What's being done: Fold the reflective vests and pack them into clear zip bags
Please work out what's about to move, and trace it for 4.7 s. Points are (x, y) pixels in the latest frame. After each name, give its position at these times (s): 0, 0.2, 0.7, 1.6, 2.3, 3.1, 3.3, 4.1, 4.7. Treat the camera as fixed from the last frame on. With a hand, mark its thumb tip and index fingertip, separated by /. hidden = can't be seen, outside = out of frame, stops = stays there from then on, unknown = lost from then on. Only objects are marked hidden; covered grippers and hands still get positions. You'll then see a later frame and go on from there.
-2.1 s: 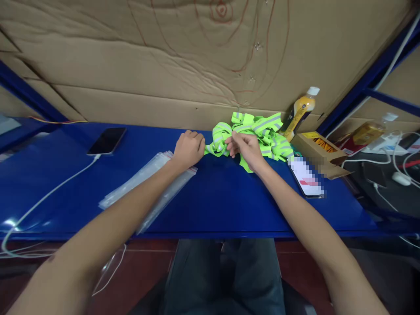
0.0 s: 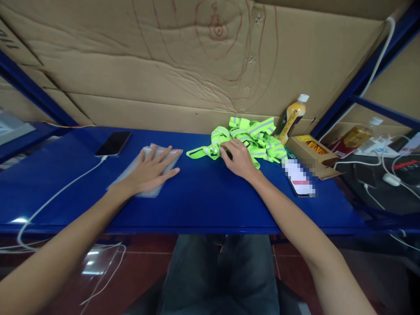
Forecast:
neon green reflective strap vest: (215, 144) (215, 144) (215, 144) (215, 144) (222, 116) (224, 110) (223, 113) (215, 125) (219, 119)
stack of clear zip bags: (147, 171) (148, 170) (147, 170) (132, 161) stops
left hand: (177, 167)/(178, 150) (178, 168)/(180, 151) (176, 165)/(179, 152) (191, 119)/(187, 126) (222, 118)/(223, 105) (232, 107)/(223, 91) (235, 109)/(227, 95) (234, 102)/(222, 93) (228, 99)/(222, 90)
right hand: (222, 148)/(219, 150) (222, 148)/(219, 150) (223, 147)/(220, 150) (227, 122)/(223, 126) (233, 109)/(234, 94) (239, 118)/(234, 104) (237, 120)/(235, 101) (232, 113)/(231, 113) (233, 111)/(230, 66)

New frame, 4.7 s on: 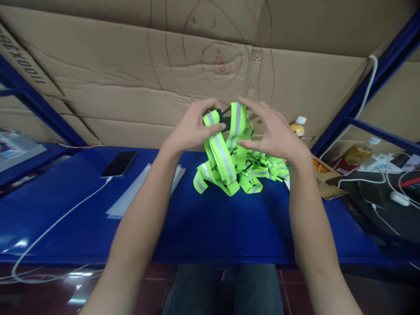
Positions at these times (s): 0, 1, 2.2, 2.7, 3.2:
neon green reflective strap vest: (223, 151) (221, 153) (226, 166) stops
left hand: (231, 129)/(226, 120) (235, 127)/(230, 116) (238, 129)/(243, 120) (236, 139)/(239, 126) (243, 136)/(245, 121)
right hand: (235, 139)/(233, 101) (230, 134)/(229, 114) (245, 111)/(253, 125) (238, 123)/(255, 129) (245, 115)/(259, 127)

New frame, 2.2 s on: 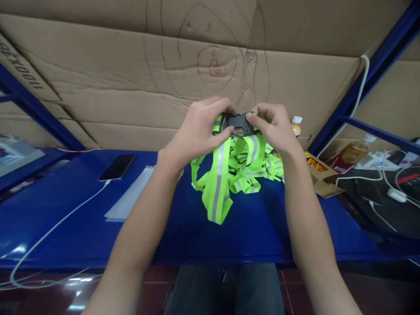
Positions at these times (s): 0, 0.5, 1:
left hand: (234, 130)/(239, 121) (233, 139)/(235, 127) (239, 136)/(241, 122)
right hand: (241, 112)/(249, 125) (235, 124)/(251, 130) (240, 115)/(255, 127)

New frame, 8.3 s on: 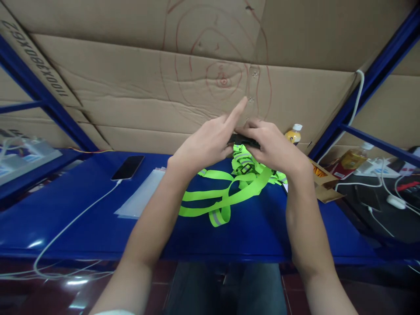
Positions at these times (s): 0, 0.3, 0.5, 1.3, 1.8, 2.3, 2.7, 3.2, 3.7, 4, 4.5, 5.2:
neon green reflective strap vest: (226, 188) (227, 188) (227, 188) (228, 186) (228, 187) (233, 183) (238, 179) (227, 167) (224, 163) (224, 160) (225, 161) (218, 171)
left hand: (232, 143)/(248, 101) (246, 147)/(254, 95) (248, 149)/(257, 95) (250, 148)/(272, 106) (250, 149)/(272, 108) (251, 147)/(270, 102) (262, 161)/(270, 106) (238, 145)/(231, 146) (237, 121)/(231, 140) (234, 141)/(231, 129) (231, 123)/(231, 143) (245, 140)/(227, 146)
right hand: (248, 143)/(233, 142) (246, 146)/(233, 146) (244, 146)/(235, 146) (246, 148)/(232, 147) (244, 147)/(234, 144) (244, 155)/(239, 138) (247, 153)/(247, 139) (245, 142)/(245, 139) (246, 132)/(235, 132) (239, 148)/(236, 134) (240, 137)/(239, 136) (228, 160)/(230, 144)

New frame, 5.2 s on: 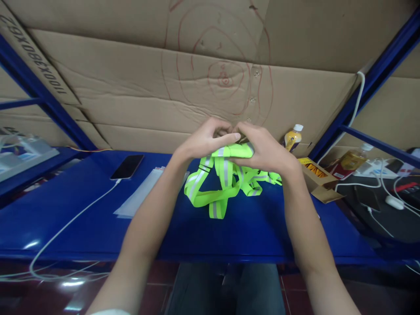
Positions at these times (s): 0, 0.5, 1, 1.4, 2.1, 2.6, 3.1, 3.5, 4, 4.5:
neon green reflective strap vest: (220, 171) (225, 159) (229, 148) (232, 145) (235, 150) (236, 152) (234, 147) (232, 147) (236, 146) (235, 149)
left hand: (249, 139)/(230, 145) (226, 105)/(227, 134) unknown
right hand: (230, 159)/(232, 143) (238, 137)/(241, 140) (232, 142)/(233, 116) (240, 144)/(246, 134) (247, 124)/(250, 125) (243, 121)/(248, 125) (260, 113)/(245, 117) (233, 141)/(232, 125) (237, 140)/(246, 123) (237, 140)/(248, 144)

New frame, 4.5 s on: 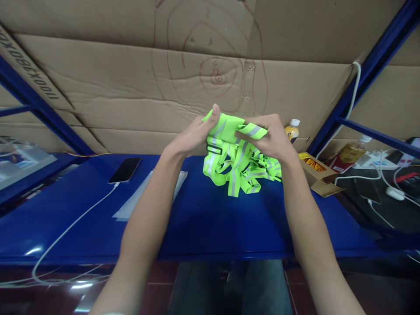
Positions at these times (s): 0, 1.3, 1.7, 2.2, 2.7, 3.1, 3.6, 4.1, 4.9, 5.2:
neon green reflective strap vest: (230, 147) (232, 149) (236, 152) (230, 158) (227, 146) (228, 139) (221, 140) (231, 178) (226, 180) (230, 180)
right hand: (231, 138)/(244, 141) (246, 125)/(241, 133) (243, 113)/(257, 127) (229, 115)/(244, 132) (232, 152)/(244, 147) (237, 134)/(241, 134) (236, 133)/(221, 119) (234, 183)/(231, 167) (240, 183)/(226, 174) (234, 180)/(232, 163)

